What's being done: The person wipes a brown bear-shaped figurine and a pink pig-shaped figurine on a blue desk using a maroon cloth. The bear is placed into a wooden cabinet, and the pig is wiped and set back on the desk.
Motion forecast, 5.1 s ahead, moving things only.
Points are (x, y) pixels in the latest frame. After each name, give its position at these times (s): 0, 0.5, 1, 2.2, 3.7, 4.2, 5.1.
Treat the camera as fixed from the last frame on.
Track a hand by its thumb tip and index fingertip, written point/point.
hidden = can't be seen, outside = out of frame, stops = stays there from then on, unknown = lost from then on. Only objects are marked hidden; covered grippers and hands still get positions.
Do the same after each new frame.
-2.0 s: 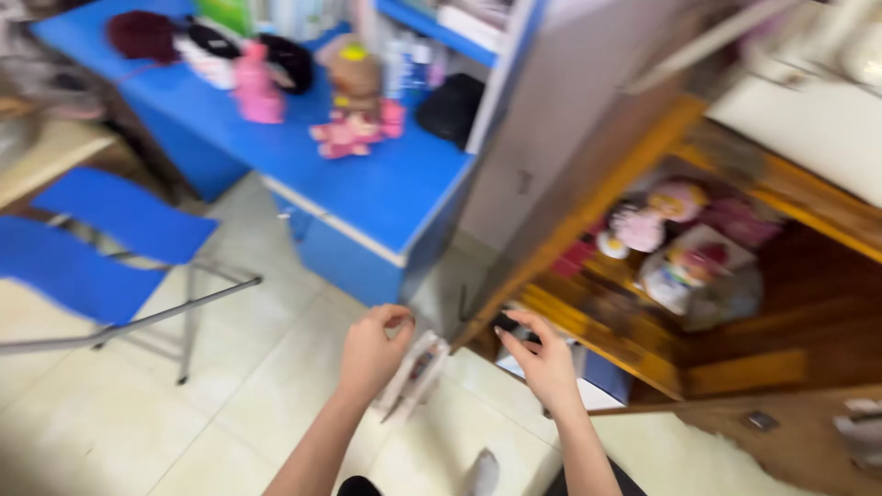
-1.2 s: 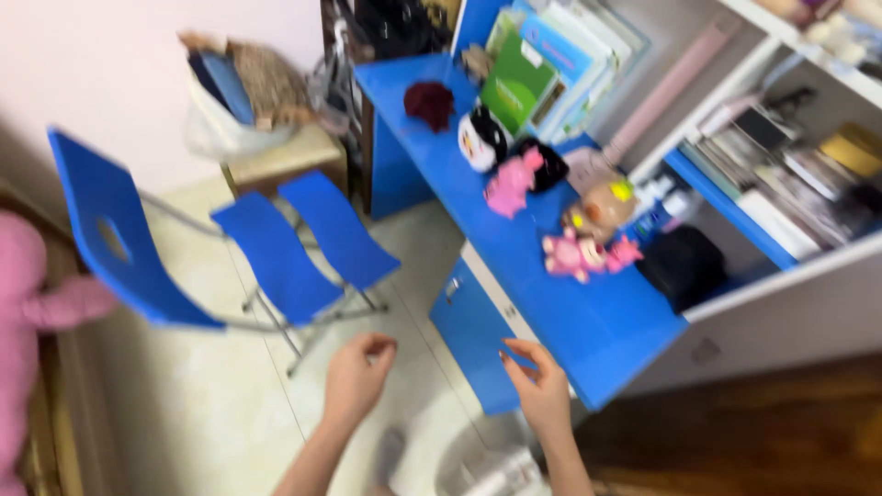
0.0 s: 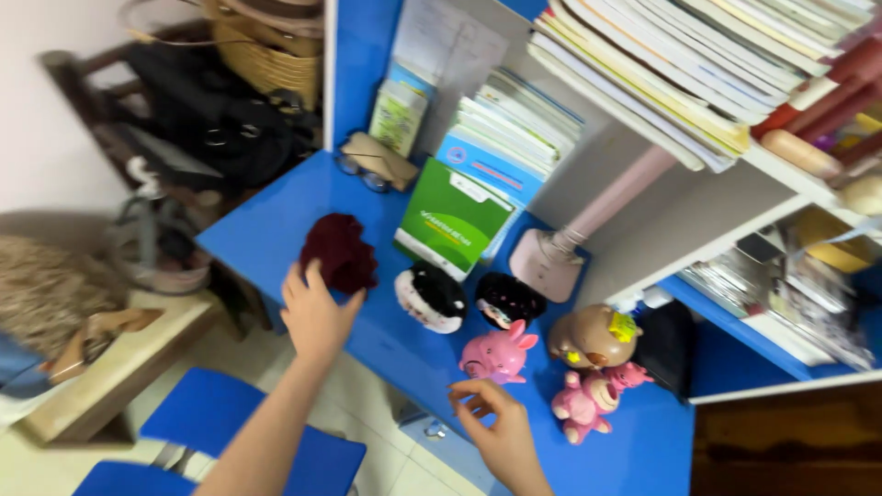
maroon cloth: (339, 252) (343, 249) (338, 321) outside outside outside outside
left hand: (363, 295)/(316, 263) (347, 275)/(334, 243) (330, 318)/(317, 306) outside outside outside (654, 371)/(604, 313)
right hand: (458, 405)/(449, 393) (483, 409)/(472, 393) (513, 437)/(506, 422) outside outside outside outside/(771, 491)

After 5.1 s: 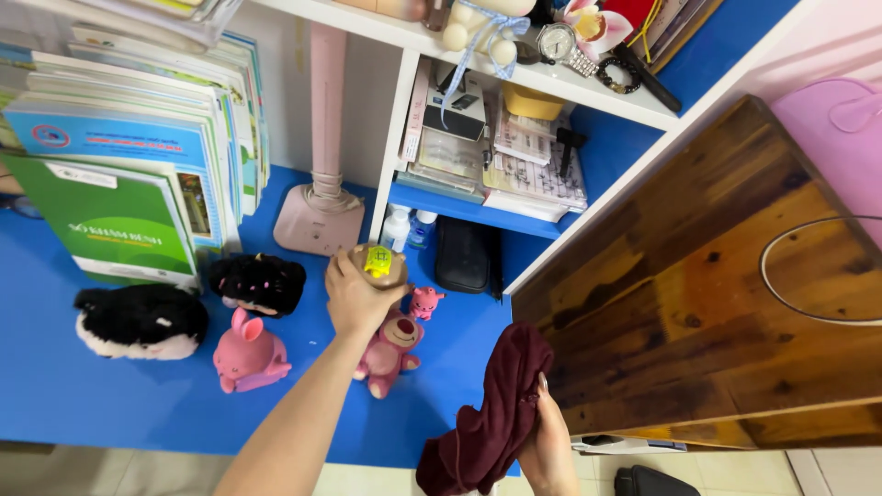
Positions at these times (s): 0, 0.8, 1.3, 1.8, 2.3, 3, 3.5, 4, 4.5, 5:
maroon cloth: (493, 413) (497, 396) (499, 401) (492, 381) (444, 426) (453, 420) (445, 418) (441, 424) (438, 430) (441, 432)
brown bear figurine with yellow top: (376, 273) (381, 266) (356, 264) (394, 340) (380, 358) (391, 369) (382, 366) (375, 364) (371, 369) (367, 372)
left hand: (410, 287)/(342, 250) (410, 286)/(353, 247) (389, 277)/(321, 235) (406, 354)/(349, 294) (413, 383)/(352, 310) (421, 395)/(365, 321) (409, 391)/(350, 317) (400, 383)/(339, 320) (394, 386)/(336, 326) (385, 388)/(332, 331)
right hand: (535, 382)/(517, 358) (536, 367)/(521, 346) (536, 365)/(523, 341) (499, 334)/(504, 311) (431, 379)/(423, 353) (433, 342)/(430, 348) (440, 355)/(435, 355) (438, 362)/(437, 369) (439, 370)/(438, 379) (443, 370)/(444, 374)

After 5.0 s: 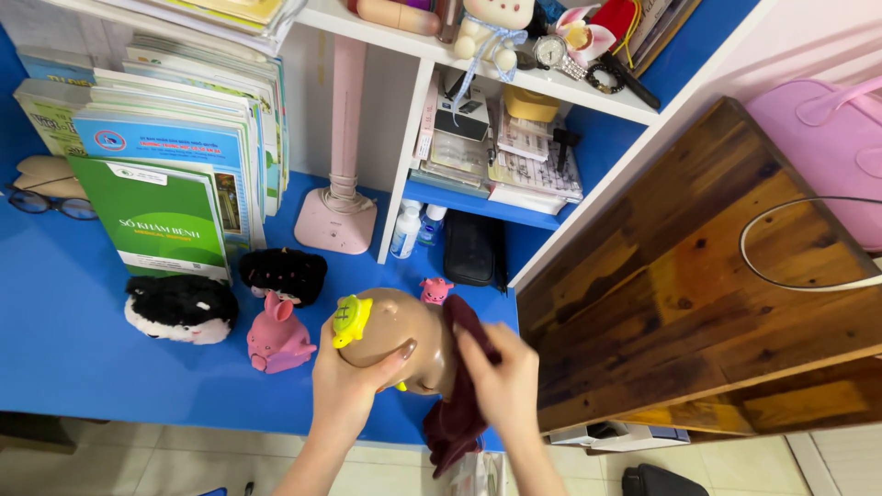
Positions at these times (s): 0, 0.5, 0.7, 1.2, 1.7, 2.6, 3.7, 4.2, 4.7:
maroon cloth: (459, 389) (462, 395) (452, 405) (452, 408) (466, 402) (461, 402) (447, 390) (444, 386) (428, 377)
brown bear figurine with yellow top: (393, 339) (392, 341) (388, 341) (384, 347) (396, 373) (411, 389) (417, 391) (421, 394) (416, 400)
left hand: (410, 347)/(360, 305) (398, 345)/(355, 309) (393, 343)/(350, 314) (390, 353)/(346, 319) (412, 413)/(360, 323) (439, 432)/(394, 333) (442, 436)/(397, 333) (445, 431)/(415, 341) (430, 429)/(419, 345)
right hand: (459, 335)/(460, 340) (468, 345)/(469, 354) (459, 363)/(455, 353) (458, 358)/(456, 363) (450, 335)/(447, 347) (424, 343)/(421, 345) (423, 364)/(408, 342) (426, 365)/(412, 342) (418, 383)/(403, 361)

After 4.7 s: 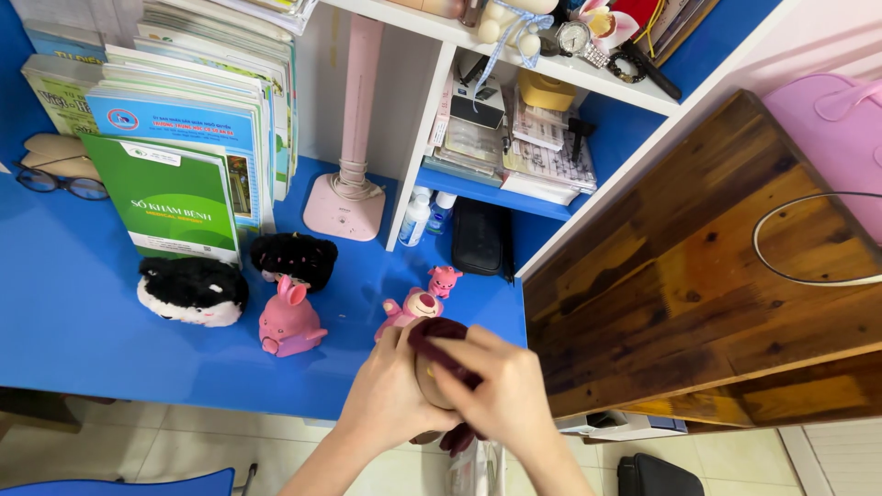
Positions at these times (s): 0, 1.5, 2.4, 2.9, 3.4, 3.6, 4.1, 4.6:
maroon cloth: (449, 358) (487, 387) (528, 399) (562, 304) (493, 342) stops
brown bear figurine with yellow top: (433, 382) (444, 385) (395, 366) (392, 375) (425, 387) (439, 386) (436, 377) (427, 364)
left hand: (446, 410)/(435, 328) (463, 430)/(431, 337) (417, 392)/(374, 320) (413, 404)/(370, 333) (443, 426)/(406, 347) (457, 425)/(423, 344) (451, 418)/(421, 338) (442, 404)/(408, 328)
right hand: (439, 363)/(424, 342) (463, 346)/(478, 371) (561, 341)/(566, 366) (615, 258)/(601, 285) (522, 306)/(517, 327) (525, 308)/(528, 339) (526, 309)/(544, 345) (530, 307)/(539, 341)

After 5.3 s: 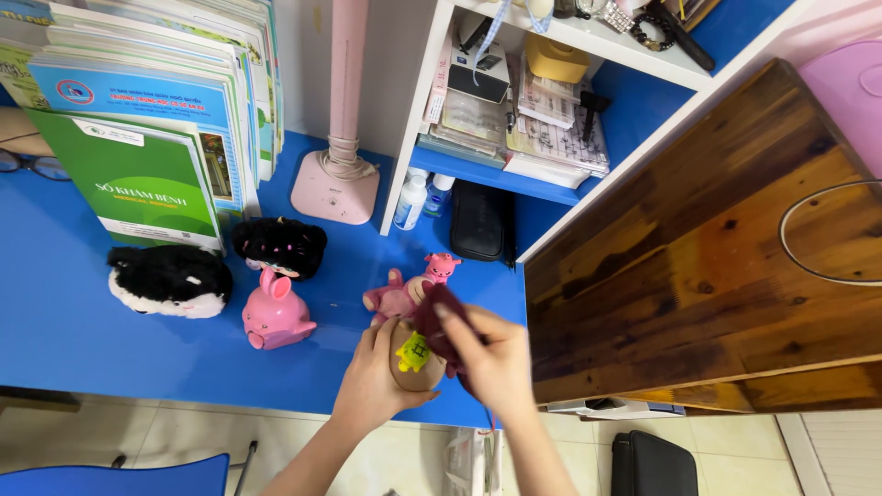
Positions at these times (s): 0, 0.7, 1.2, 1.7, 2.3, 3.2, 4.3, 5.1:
maroon cloth: (446, 331) (396, 362) (415, 360) (430, 361) stops
brown bear figurine with yellow top: (415, 360) hidden hidden hidden hidden hidden hidden (395, 396)
left hand: (436, 400)/(393, 320) (412, 482)/(376, 402) (326, 397)/(327, 365) (415, 338)/(418, 314) (431, 349)/(421, 320) (430, 352)/(423, 318) (430, 340)/(430, 328) (453, 311)/(413, 332)
right hand: (442, 311)/(442, 343) (375, 353)/(411, 299) (388, 333)/(396, 317) (440, 323)/(425, 312) (437, 328)/(429, 320) (435, 328)/(430, 318) (437, 322)/(426, 341) (446, 330)/(437, 352)

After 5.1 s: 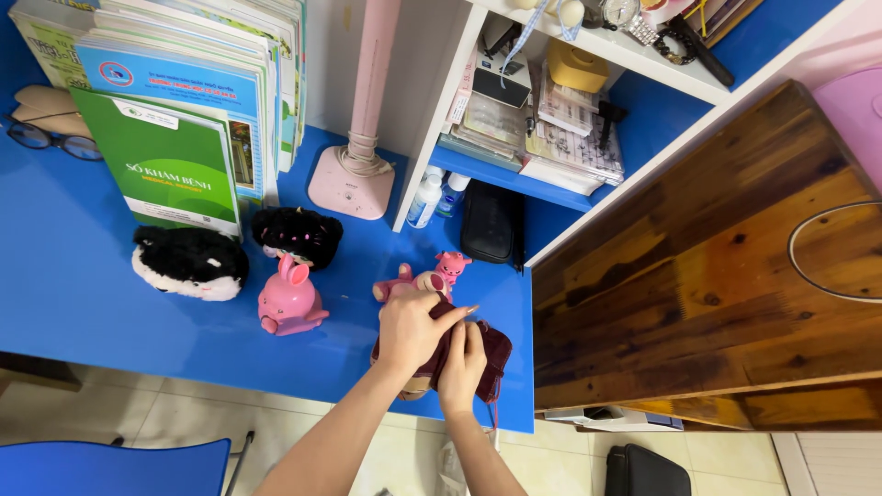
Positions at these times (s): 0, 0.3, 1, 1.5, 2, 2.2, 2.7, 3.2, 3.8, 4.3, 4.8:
maroon cloth: (444, 351) (446, 351) (436, 344) (435, 336) (454, 336) (442, 333) (449, 335) (436, 335) (440, 338) (439, 336) (464, 360)
brown bear figurine with yellow top: (412, 384) (414, 386) (405, 382) (405, 365) (427, 355) (426, 361) (428, 355) (423, 364) stops
left hand: (472, 305)/(431, 324) (444, 288)/(441, 302) (373, 293)/(399, 293) (410, 379)/(367, 319) (445, 392)/(398, 326) (445, 393)/(401, 326) (443, 389)/(399, 326) (439, 396)/(397, 335) (442, 382)/(398, 329) (439, 393)/(398, 326) (438, 398)/(399, 329)
right hand: (463, 325)/(452, 345) (461, 322)/(448, 337) (408, 340)/(420, 310) (434, 305)/(431, 316) (457, 326)/(447, 319) (449, 325)/(442, 319) (441, 315)/(430, 305) (419, 316)/(410, 304) (441, 339)/(430, 325) (438, 317)/(428, 311) (460, 365)/(439, 362)

